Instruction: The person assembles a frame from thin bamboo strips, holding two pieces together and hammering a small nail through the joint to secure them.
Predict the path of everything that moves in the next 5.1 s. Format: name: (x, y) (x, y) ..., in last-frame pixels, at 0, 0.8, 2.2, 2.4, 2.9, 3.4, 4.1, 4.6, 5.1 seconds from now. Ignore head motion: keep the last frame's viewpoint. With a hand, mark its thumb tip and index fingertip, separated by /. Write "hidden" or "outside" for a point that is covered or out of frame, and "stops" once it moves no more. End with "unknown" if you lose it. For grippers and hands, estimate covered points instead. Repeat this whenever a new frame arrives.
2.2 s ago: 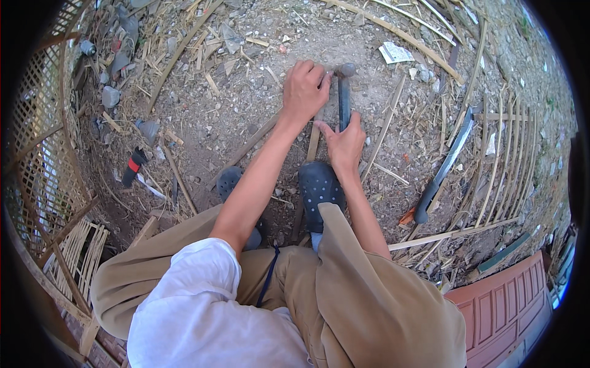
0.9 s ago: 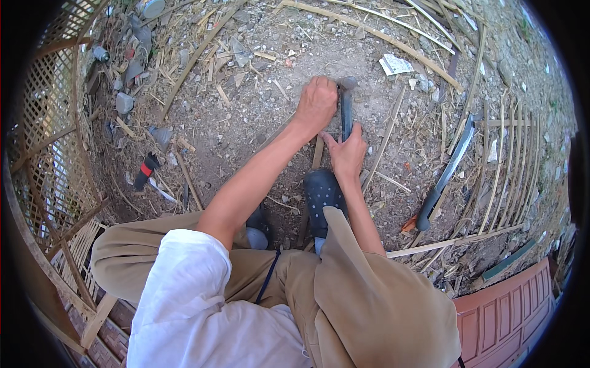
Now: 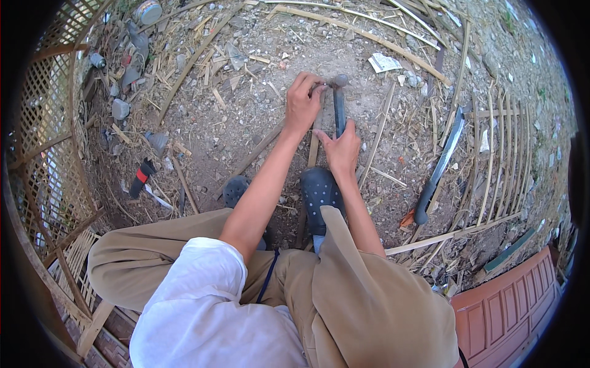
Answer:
hammer with dark handle: (339, 109) (348, 119) (353, 113) (350, 113) (348, 113) (346, 111) (345, 110) (345, 112) (353, 112)
left hand: (322, 89)/(322, 82) (322, 82)/(315, 73) (323, 77)/(319, 72) (323, 75)/(319, 70) (323, 76)/(320, 70) (323, 76)/(319, 70) (323, 77)/(319, 72) (320, 75)/(318, 70) (326, 78)/(321, 72)
right hand: (316, 132)/(341, 131) (339, 131)/(346, 138) (344, 127)/(354, 129) (345, 127)/(355, 129) (340, 129)/(351, 132) stops

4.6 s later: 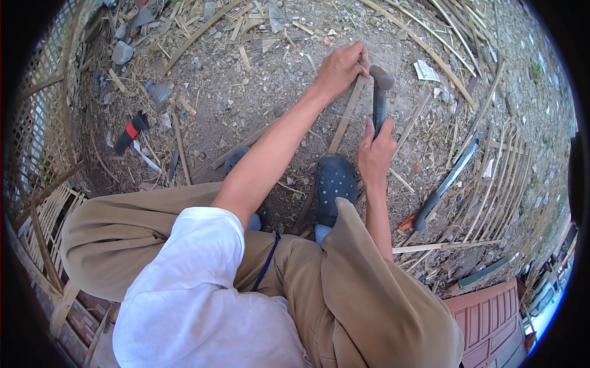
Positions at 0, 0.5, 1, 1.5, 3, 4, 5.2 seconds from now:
dark brown bamboo strip: (265, 130) (265, 130) (265, 130) (265, 130) (265, 130) (265, 130) (282, 115)
left hand: (360, 61)/(361, 55) (365, 66)/(362, 59) (364, 66)/(363, 54) (362, 64)/(363, 54) (360, 67)/(365, 59) (360, 62)/(366, 56) (361, 86)/(354, 75)

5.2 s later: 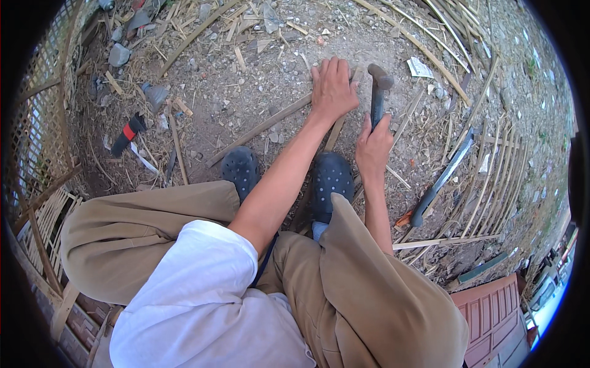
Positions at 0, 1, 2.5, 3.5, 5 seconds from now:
left hand: (353, 88)/(347, 77) (353, 84)/(348, 77) (360, 76)/(359, 73) stops

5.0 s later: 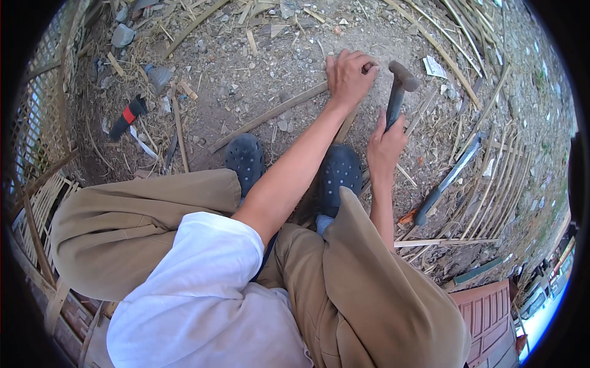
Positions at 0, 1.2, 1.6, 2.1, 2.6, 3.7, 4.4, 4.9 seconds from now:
hammer with dark handle: (395, 102) (387, 115) (386, 115) (384, 118) (382, 117) (378, 118) (383, 120) (386, 116)
light brown bamboo strip: (341, 136) (339, 130) (339, 130) (338, 129) (334, 131) (350, 124) (373, 138) (340, 136)
dark brown bamboo strip: (282, 108) (304, 98) (304, 98) (305, 93) (300, 92) (318, 90) (344, 96) (301, 95)
left hand: (374, 69)/(375, 66) (283, 64)/(284, 64) (366, 65)/(378, 53) (362, 63)/(372, 60) (359, 55)/(369, 50) (391, 52)/(392, 35) (417, 77)/(420, 61) (378, 54)/(380, 53)
right hand: (381, 112)/(389, 119) (375, 127)/(378, 132) (374, 127)/(380, 133) (372, 130)/(378, 136) (370, 130)/(376, 135) (367, 133)/(374, 136) (371, 132)/(375, 137) (372, 130)/(377, 136)

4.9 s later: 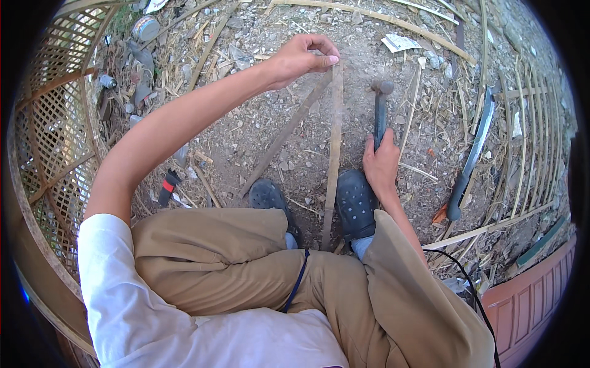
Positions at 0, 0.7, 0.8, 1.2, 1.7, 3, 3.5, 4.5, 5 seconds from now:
hammer with dark handle: (381, 116) (388, 109) (392, 107) (391, 106) (373, 120) (352, 118) (350, 115) (380, 118) (371, 115)
light brown bamboo strip: (335, 157) (338, 167) (340, 166) (340, 169) (341, 173) (338, 172) (338, 171) (338, 166) (342, 166)
dark brown bamboo strip: (284, 134) (284, 145) (283, 147) (286, 145) (291, 142) hidden hidden hidden hidden
left hand: (335, 62)/(338, 59) (345, 76)/(346, 68) (348, 76)/(352, 66) (353, 93)/(346, 79) (355, 95)/(345, 87) (354, 103)/(331, 91) (352, 100)/(331, 87) (351, 100)/(338, 88) (352, 100)/(340, 98)
right hand: (371, 136)/(379, 140) (377, 126)/(384, 132) (379, 125)/(384, 130) (379, 126)/(384, 131) (367, 137)/(379, 138) (362, 148)/(364, 142) (362, 145)/(361, 137) (372, 137)/(380, 137) (365, 134)/(375, 136)

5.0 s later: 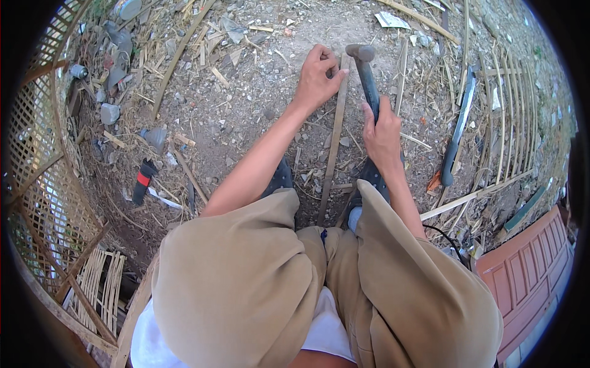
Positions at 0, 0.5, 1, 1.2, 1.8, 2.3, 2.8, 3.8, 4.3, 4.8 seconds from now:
hammer with dark handle: (369, 85) (369, 87) (367, 86) (379, 93) (378, 86) (365, 88) (378, 85) (366, 86) stops

